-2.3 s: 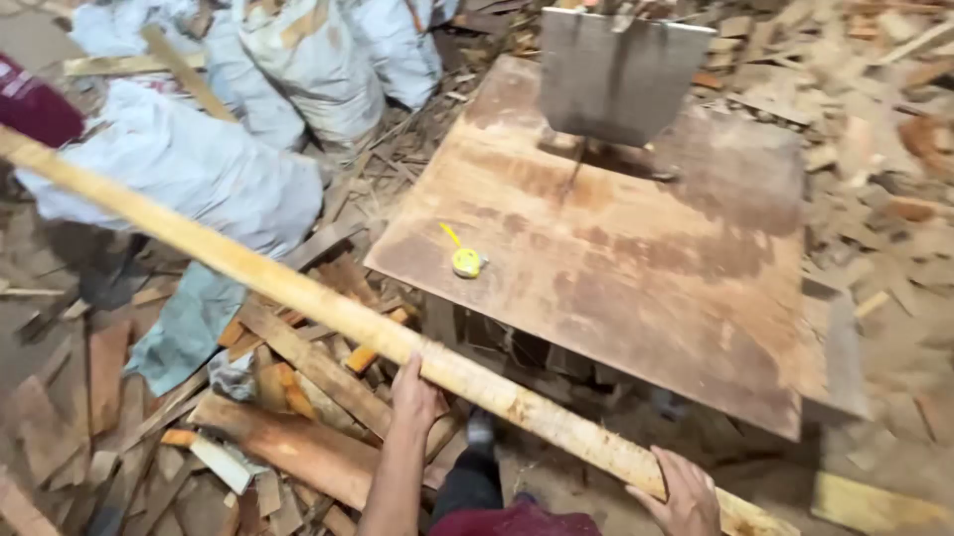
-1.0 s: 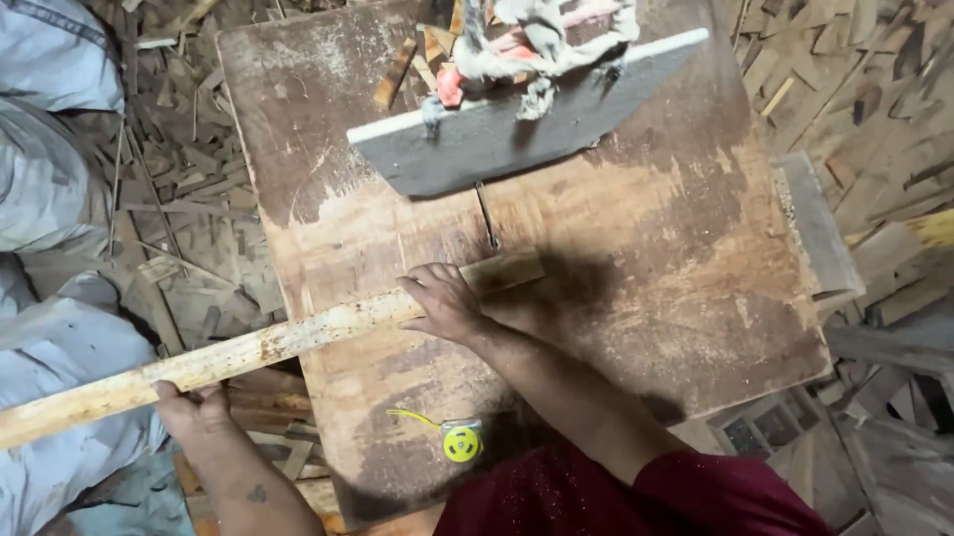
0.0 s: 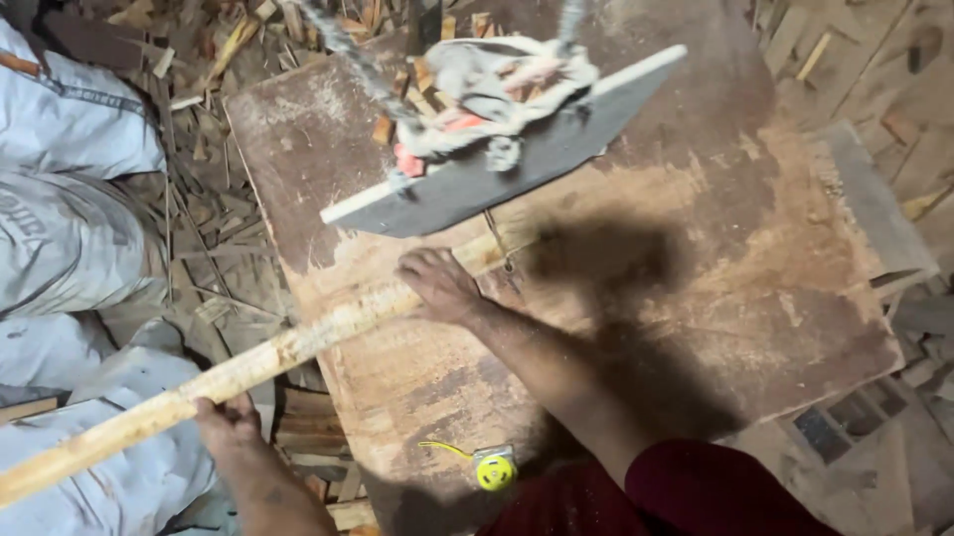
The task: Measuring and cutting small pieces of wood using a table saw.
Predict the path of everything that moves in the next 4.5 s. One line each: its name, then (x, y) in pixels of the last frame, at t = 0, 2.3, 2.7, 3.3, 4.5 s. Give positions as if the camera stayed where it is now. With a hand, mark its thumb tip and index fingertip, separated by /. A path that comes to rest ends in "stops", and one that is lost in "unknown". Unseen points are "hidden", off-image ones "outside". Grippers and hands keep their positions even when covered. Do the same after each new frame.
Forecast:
long pale wooden plank: (283, 350) (633, 317) (604, 338) (494, 378) (627, 336)
yellow tape measure: (495, 471) (506, 410) (458, 426) (375, 454) (406, 440)
left hand: (194, 395)/(206, 376) (522, 421)/(516, 413) unknown
right hand: (411, 318)/(401, 270) (911, 250)/(907, 256) (913, 230)/(915, 237) (537, 404)/(510, 354) (572, 368)/(565, 328)

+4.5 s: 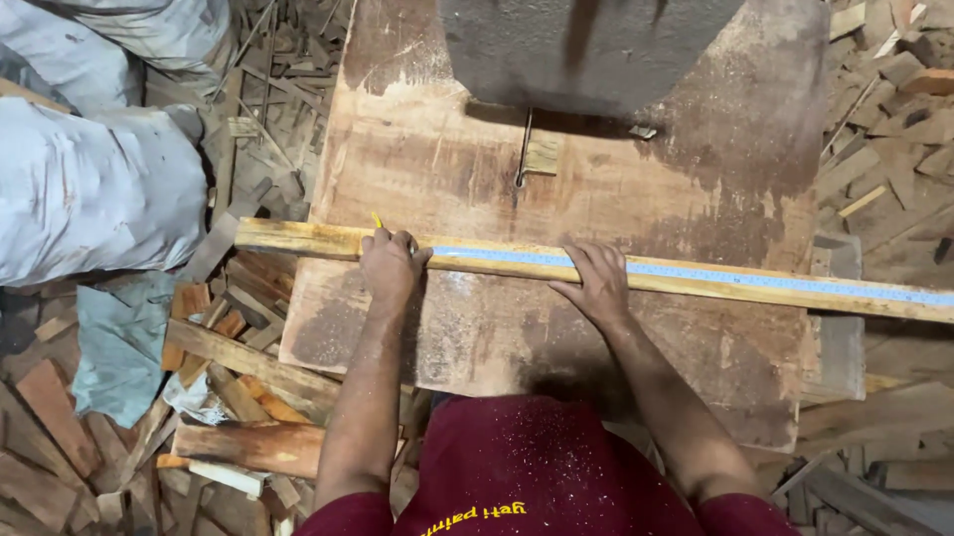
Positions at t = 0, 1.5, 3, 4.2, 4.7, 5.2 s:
long pale wooden plank: (611, 272) (615, 231) (608, 208) (606, 192) (608, 183) (614, 181)
yellow tape measure: (396, 246) (406, 207) (404, 185) (404, 170) (465, 296) (509, 299)
left hand: (431, 251)/(413, 246) (437, 220)/(418, 215) (433, 196)/(415, 193) (435, 183)/(420, 182) (489, 260)/(496, 248) (530, 264)/(532, 246)
right hand: (551, 284)/(566, 243) (551, 243)/(572, 208) (547, 222)/(567, 184) (550, 206)/(571, 170) (555, 198)/(573, 166) (557, 196)/(576, 163)

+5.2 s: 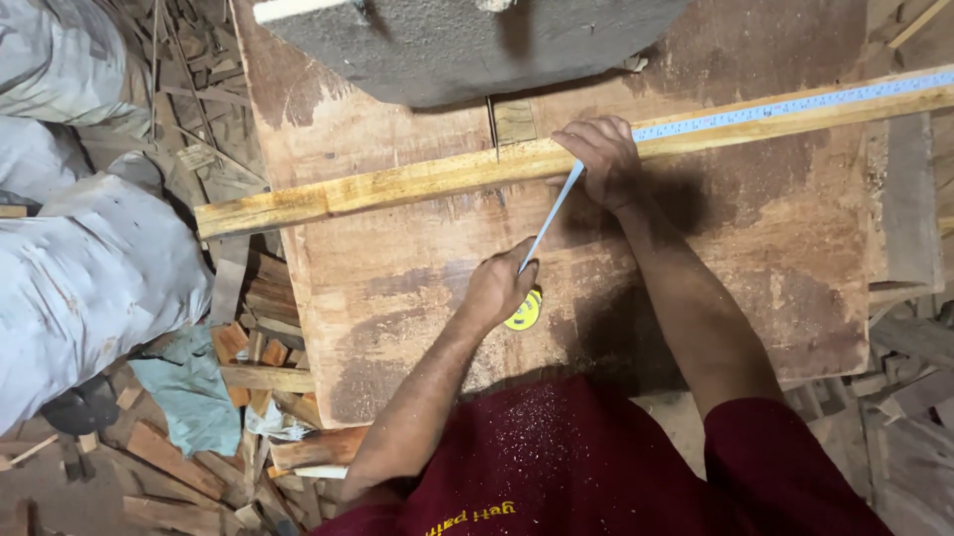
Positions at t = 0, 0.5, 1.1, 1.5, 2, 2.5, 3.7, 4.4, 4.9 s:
long pale wooden plank: (611, 146) (612, 134) (717, 87) (764, 205) (704, 305) (675, 248) (822, 178) stops
yellow tape measure: (522, 308) (521, 314) (504, 328) (517, 385) (496, 425) (575, 385) (595, 506) (577, 519) (563, 529)
orange wood strip with bark edge: hidden hidden hidden hidden hidden hidden hidden (461, 365) (466, 440)
left hand: (536, 265)/(531, 238) (533, 269)/(528, 242) (509, 284)/(509, 258) (531, 341)/(532, 331) (509, 394)/(513, 388) (590, 373)/(586, 364) (564, 486)/(565, 473) unknown
right hand: (546, 183)/(558, 134) (547, 173)/(559, 123) (539, 146)/(549, 95) (557, 307)/(554, 265) (573, 389)/(558, 327) (696, 322)/(676, 276) (556, 482)/(539, 469) (459, 370)/(460, 359) (497, 415)/(498, 402)

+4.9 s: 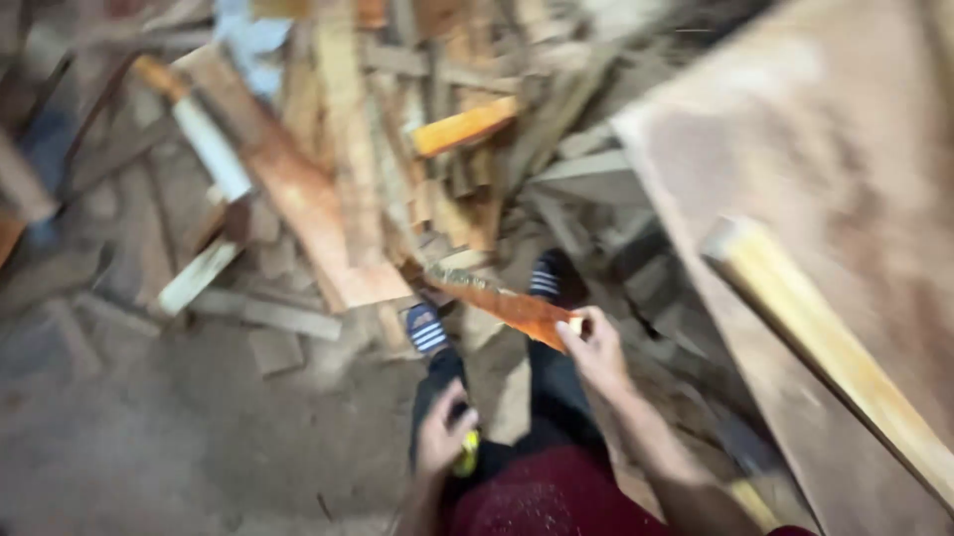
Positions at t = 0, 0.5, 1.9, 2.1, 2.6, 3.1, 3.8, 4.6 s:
short pale wooden plank: (883, 70) (883, 70) (915, 59) (833, 148) (812, 186) stops
orange wood strip with bark edge: (499, 304) (795, 346) (937, 244) (952, 216) outside outside outside outside
left hand: (476, 416)/(461, 385) (777, 366)/(822, 313) outside (914, 212)/outside outside outside outside outside
right hand: (564, 325)/(571, 319) (907, 470)/(892, 452) (953, 346)/outside outside outside outside outside outside

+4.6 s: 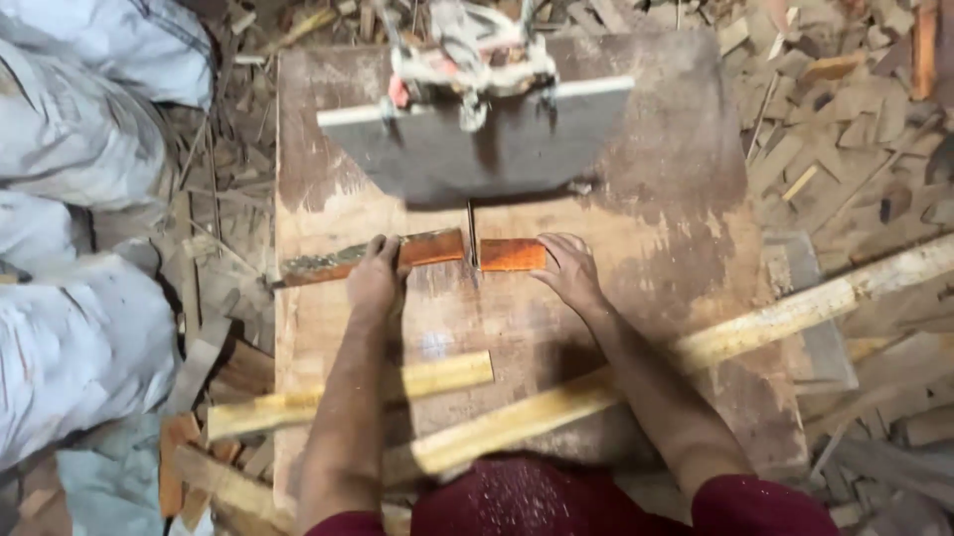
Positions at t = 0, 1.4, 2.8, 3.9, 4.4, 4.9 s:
short pale wooden plank: (352, 395) (345, 436) (295, 530) stops
orange wood strip with bark edge: (373, 259) (367, 424) (451, 356) (426, 329) (437, 340) (442, 267)
flat orange wood block: (513, 255) (526, 432) (544, 424) stops
small orange wood piece with bark: hidden hidden hidden (547, 278) (481, 337) (474, 265)
left hand: (407, 266)/(395, 231) (373, 415)/(373, 404) (474, 403)/(454, 376) (429, 340)/(423, 314) (452, 359)/(444, 324) (448, 287)/(440, 255)
right hand: (533, 269)/(539, 233) (534, 459)/(503, 405) (530, 361)/(528, 329) (549, 295)/(558, 269) (499, 360)/(494, 322) (497, 283)/(493, 251)

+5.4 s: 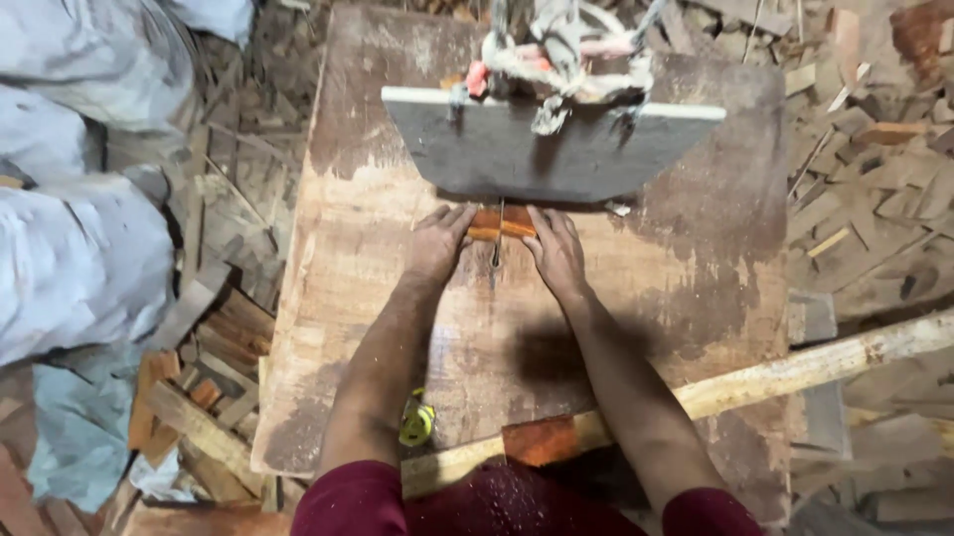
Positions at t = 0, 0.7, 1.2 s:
orange wood strip with bark edge: (471, 222) (401, 291) (537, 464)
flat orange wood block: (540, 439) (540, 439) (581, 421)
left hand: (471, 239)/(473, 203) (413, 307)/(395, 271) (534, 472)/(528, 437)
right hand: (526, 240)/(533, 205) (696, 138)/(702, 141) (602, 431)/(592, 382)

